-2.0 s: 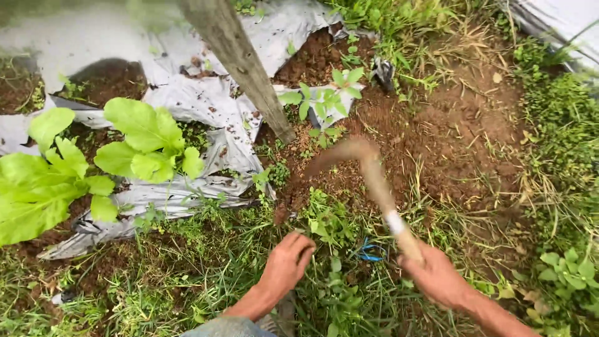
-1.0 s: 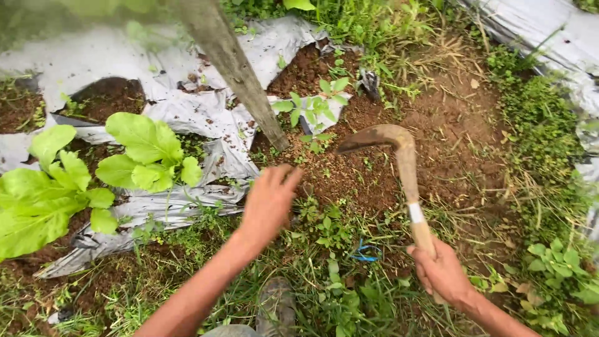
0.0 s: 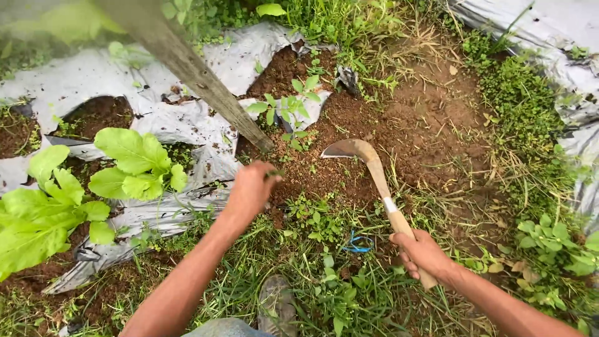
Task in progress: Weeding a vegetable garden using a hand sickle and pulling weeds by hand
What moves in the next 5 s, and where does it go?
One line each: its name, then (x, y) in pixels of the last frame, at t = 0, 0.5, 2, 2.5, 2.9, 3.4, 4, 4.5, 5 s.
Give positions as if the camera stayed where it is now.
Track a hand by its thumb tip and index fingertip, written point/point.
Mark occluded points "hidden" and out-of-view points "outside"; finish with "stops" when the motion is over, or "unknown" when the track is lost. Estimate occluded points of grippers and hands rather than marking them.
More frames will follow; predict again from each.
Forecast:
hand sickle with wooden handle: (385, 192) (412, 184) (432, 177) stops
small leafy weed sprig: (274, 174) (293, 159) hidden hidden hidden hidden hidden hidden hidden
patch of small-leaved weeds: (522, 112) (522, 112) (522, 112) (522, 112) (528, 101) (518, 102) (489, 156) (503, 182) (514, 174)
left hand: (278, 176)/(279, 178) (286, 161)/(297, 157) (431, 230)/(459, 215) (407, 187)/(401, 166) (411, 187)/(405, 165) stops
right hand: (395, 239)/(396, 243) (410, 226)/(410, 231) (545, 181)/(553, 144) (515, 153)/(519, 136) (514, 126)/(517, 130) (503, 110)/(501, 113) (477, 139)/(471, 139) (482, 189)/(476, 170) (418, 211)/(425, 213)

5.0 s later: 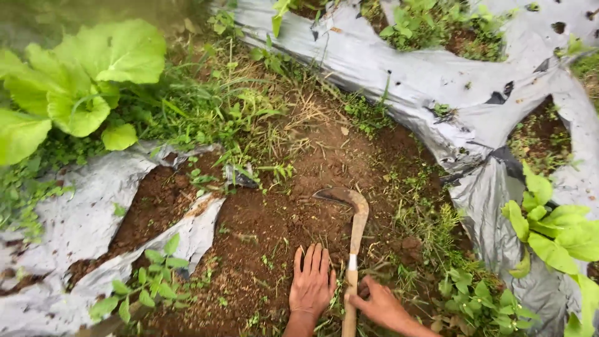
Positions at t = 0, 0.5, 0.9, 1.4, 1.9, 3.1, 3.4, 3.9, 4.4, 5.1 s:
hand sickle with wooden handle: (355, 251) (375, 237) (387, 167) (352, 157) (315, 165) (332, 140) (339, 142) (318, 168) (298, 134) (283, 123)
left hand: (336, 273)/(325, 249) (334, 273)/(325, 248) (278, 248)/(277, 222) (281, 224)/(266, 198) (273, 219)/(248, 195) (293, 234)/(252, 209) stops
right hand: (349, 299)/(358, 295) (373, 269)/(372, 263) (373, 211)/(376, 216) (340, 177)/(334, 187) (321, 178)/(320, 190) (322, 156)/(324, 167) (331, 163)/(327, 177) (327, 183)/(327, 196) (295, 154)/(294, 165) (276, 139)/(272, 156)

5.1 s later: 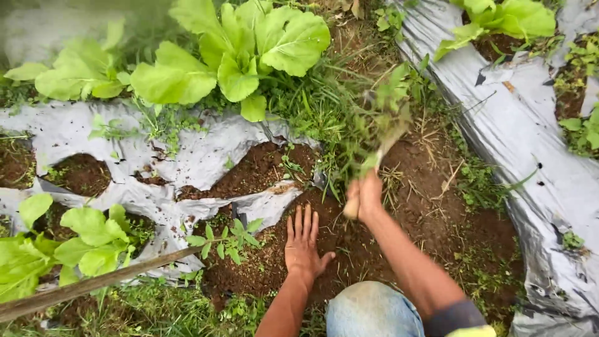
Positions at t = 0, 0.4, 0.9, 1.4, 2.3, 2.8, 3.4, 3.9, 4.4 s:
hand sickle with wooden handle: (382, 152) (365, 139) (343, 142) (328, 141) (337, 113) (321, 130) (333, 138) (338, 145) (393, 184)
right hand: (367, 166)/(354, 181) (352, 149)/(344, 162) (346, 142)/(335, 144) (328, 152)/(323, 163) (325, 122)/(317, 136) (320, 142)/(319, 154) (333, 150)/(334, 161) (345, 160)/(343, 178) (378, 202)/(377, 207)

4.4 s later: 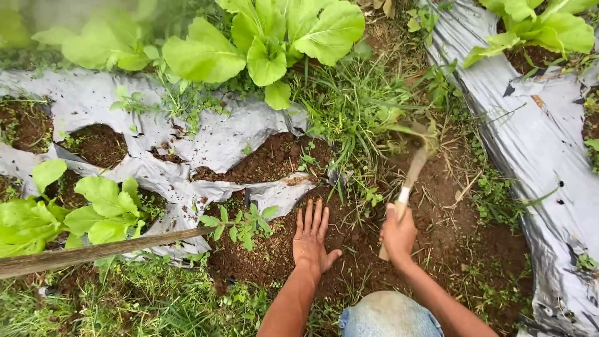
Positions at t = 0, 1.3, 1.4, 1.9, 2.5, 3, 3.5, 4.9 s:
hand sickle with wooden handle: (407, 187) (446, 168) (445, 165) (443, 167) (444, 171) (441, 172) (454, 178) (411, 162)
bunch of long grassy weeds: (342, 98) (373, 99) (378, 95) (402, 165) (405, 145) (407, 229) (374, 261) (374, 261)
clump of leafy weeds: hidden (364, 179) (364, 179) (364, 179) (364, 179) (364, 179) (364, 179) (361, 125)
left hand: (343, 249)/(327, 209) (356, 114)/(352, 109) (365, 99)/(349, 74) (391, 162)/(382, 157) (394, 144)/(385, 123) (395, 249)/(392, 240) (347, 262)/(354, 239) (381, 154)/(383, 158)
right hand: (389, 204)/(388, 209) (423, 182)/(425, 188) (423, 181)/(426, 187) (420, 186)/(426, 189) (420, 185)/(426, 191) (424, 187)/(428, 192) (428, 200)/(439, 202) (411, 177)/(409, 187)

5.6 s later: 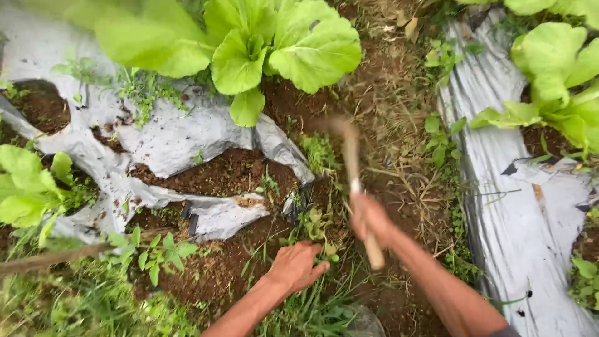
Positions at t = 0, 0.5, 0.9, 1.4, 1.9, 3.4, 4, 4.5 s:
hand sickle with wooden handle: (354, 180) (404, 174) (399, 171) (389, 213) (411, 220) (382, 181) (411, 168) (374, 151)
clump of leafy weeds: (314, 232) (364, 289) stops
small tuft of fine weeds: (318, 153) (318, 153) (390, 198) (357, 217) hidden hidden hidden hidden
left hand: (328, 261)/(320, 254) (315, 144)/(322, 121) (361, 198)/(359, 200) (320, 241)/(338, 227) (333, 263)/(342, 255) (335, 299)/(332, 275) (334, 301)/(330, 273) (336, 285)/(330, 275)
right hand: (359, 189)/(357, 203) (393, 188)/(388, 195) (390, 188)/(385, 197) (391, 229)/(389, 241) (407, 235)/(400, 246) (381, 183)/(374, 193) (386, 185)/(379, 194) (365, 162)/(360, 167)

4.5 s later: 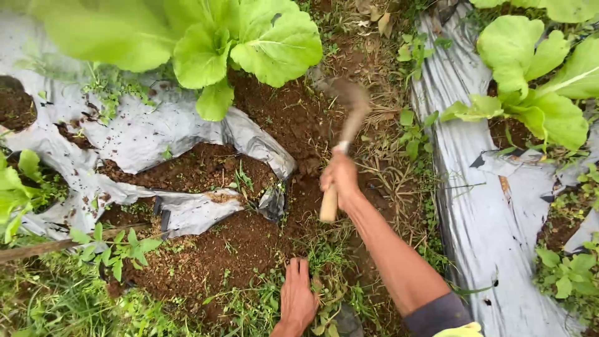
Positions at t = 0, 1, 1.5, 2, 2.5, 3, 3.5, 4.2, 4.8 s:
hand sickle with wooden handle: (346, 140) (328, 146) (369, 148) (360, 126) (342, 199) (354, 241) (346, 150) (327, 138) (301, 130)
clump of leafy weeds: (329, 281) (329, 281) (329, 281) (329, 281) (328, 280) (333, 215) (332, 238) stops
left hand: (313, 275)/(308, 265) (316, 272)/(309, 262) (319, 270)/(310, 262) (316, 273)/(311, 265) (335, 303)/(315, 263) (334, 238)/(314, 213) (188, 119)/(180, 108) (175, 90)/(174, 83) (162, 67)/(156, 61)
right hand: (339, 152)/(333, 157) (325, 160)/(322, 175) (358, 161)/(349, 175) (347, 141)/(339, 156) (341, 210)/(336, 225) (352, 251)/(347, 262) (345, 166)/(337, 180) (330, 153)/(331, 156) (303, 142)/(312, 126)

